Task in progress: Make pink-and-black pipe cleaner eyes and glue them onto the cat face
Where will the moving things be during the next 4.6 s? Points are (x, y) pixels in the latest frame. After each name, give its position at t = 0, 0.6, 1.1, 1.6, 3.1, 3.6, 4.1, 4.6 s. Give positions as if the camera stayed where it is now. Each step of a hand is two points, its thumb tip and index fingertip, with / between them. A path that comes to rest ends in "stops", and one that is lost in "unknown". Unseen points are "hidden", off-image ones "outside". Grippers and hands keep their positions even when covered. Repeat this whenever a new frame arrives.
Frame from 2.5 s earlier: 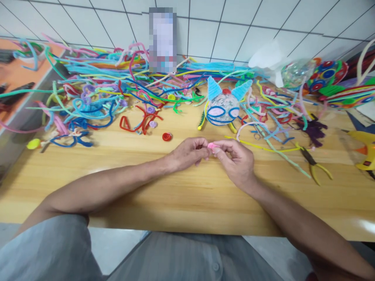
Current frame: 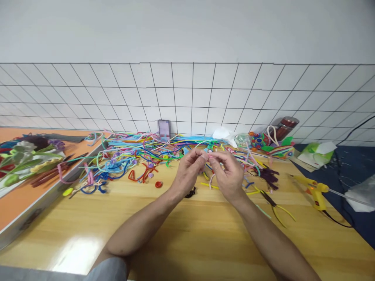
pink pipe cleaner coil: (208, 155) (213, 156) (209, 154) (213, 158) (212, 155) (211, 155) (176, 179) (166, 201)
left hand: (209, 153)/(207, 160) (217, 159)/(212, 159) (206, 152)/(204, 155) (211, 155)/(211, 158) (211, 151)/(211, 156) (212, 153)/(213, 157) (173, 178)/(170, 183) (159, 197)/(158, 189)
right hand: (211, 157)/(208, 155) (214, 156)/(213, 154) (208, 160)/(209, 156) (212, 160)/(214, 167) (211, 156)/(210, 158) (214, 156)/(212, 157) (199, 170)/(201, 165) (215, 194)/(216, 192)

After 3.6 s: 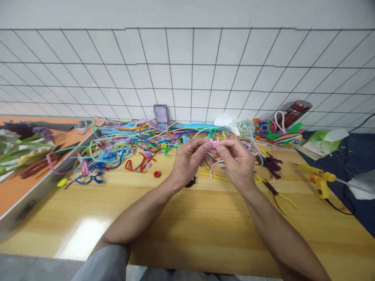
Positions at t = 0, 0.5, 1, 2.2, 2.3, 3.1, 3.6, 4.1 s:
pink pipe cleaner coil: (214, 144) (174, 170) (167, 190) stops
left hand: (216, 143)/(216, 147) (172, 169)/(169, 175) (158, 188)/(157, 180) (166, 192)/(167, 186) (166, 194)/(168, 185) (190, 186)/(192, 183) (189, 182)/(187, 187) (190, 186)/(190, 188)
right hand: (218, 146)/(215, 147) (201, 162)/(203, 155) (216, 185)/(217, 183) (207, 192)/(205, 194) (207, 193)/(205, 195) (196, 182)/(194, 183) (194, 183)/(196, 177) (193, 181)/(195, 184)

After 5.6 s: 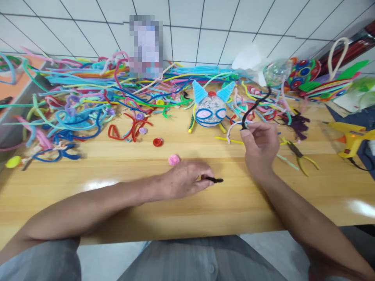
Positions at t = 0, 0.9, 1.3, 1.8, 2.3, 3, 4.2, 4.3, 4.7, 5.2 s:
black pipe cleaner: (213, 180) (212, 154) (210, 152) (210, 154) (208, 156) (210, 155) (210, 154) (209, 156) (209, 150) (210, 158)
black pipe cleaner: (254, 107) (236, 115) stops
left hand: (211, 182)/(210, 185) (212, 154)/(208, 150) (211, 156)/(207, 149) (210, 155)/(209, 154) (207, 155)/(206, 156) (205, 160)/(208, 160) (208, 154)/(203, 153) (207, 158)/(203, 157) (203, 148)/(200, 153) (201, 158)/(205, 160)
right hand: (242, 131)/(246, 128) (216, 157)/(214, 151) (212, 156)/(214, 157) (213, 153)/(213, 156) (212, 161)/(207, 160) (209, 158)/(212, 155) (211, 154)/(214, 150) (211, 155)/(211, 149) (213, 151)/(210, 147) (210, 155)/(210, 151)

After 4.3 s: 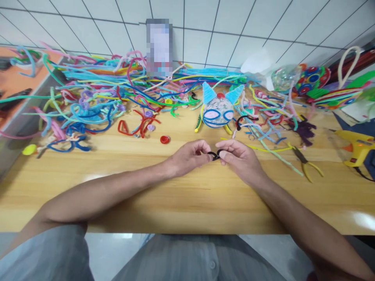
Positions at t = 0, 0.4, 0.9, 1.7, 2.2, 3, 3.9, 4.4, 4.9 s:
black pipe cleaner: (215, 155) (215, 150) (216, 158) (221, 151) (227, 146) (219, 152) (217, 143) (218, 147) (221, 150)
left hand: (213, 158)/(209, 157) (210, 147)/(206, 152) (206, 157)/(210, 159) (209, 154)/(208, 154) (216, 159)/(213, 163) (219, 156)/(217, 152) (215, 149)/(212, 150) (216, 158)/(212, 156) (221, 154)/(213, 156)
right hand: (217, 154)/(216, 149) (219, 151)/(216, 147) (216, 155)/(216, 151) (228, 142)/(227, 138) (236, 138)/(236, 133) (219, 152)/(218, 147) (222, 148)/(215, 142) (222, 148)/(213, 141) (222, 149)/(219, 152)

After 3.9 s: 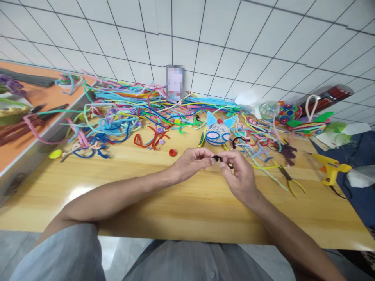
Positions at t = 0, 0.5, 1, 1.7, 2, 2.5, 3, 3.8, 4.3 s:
left hand: (217, 162)/(214, 163) (217, 169)/(214, 168) (221, 167)/(215, 168) (224, 169)/(213, 166) (219, 173)/(212, 170) (218, 169)/(212, 167) (221, 164)/(214, 163) (230, 170)/(215, 169) (220, 162)/(213, 157)
right hand: (222, 162)/(217, 157) (222, 162)/(215, 157) (222, 163)/(220, 165) (223, 162)/(222, 163) (219, 164)/(217, 166) (222, 164)/(220, 166) (222, 163)/(220, 163) (226, 162)/(226, 166) (226, 154)/(224, 158)

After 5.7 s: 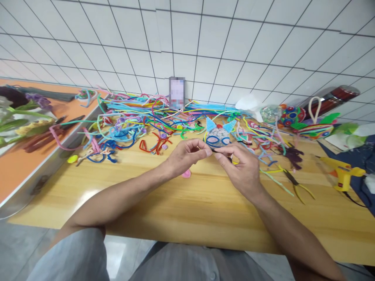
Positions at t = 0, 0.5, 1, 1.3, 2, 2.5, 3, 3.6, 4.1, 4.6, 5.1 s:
left hand: (214, 151)/(208, 155) (215, 143)/(213, 150) (219, 150)/(211, 154) (215, 149)/(212, 154) (214, 151)/(213, 155) (212, 151)/(211, 156) (214, 153)/(214, 155) (213, 149)/(210, 154) (212, 153)/(210, 155) (213, 151)/(210, 153) (210, 151)/(210, 153)

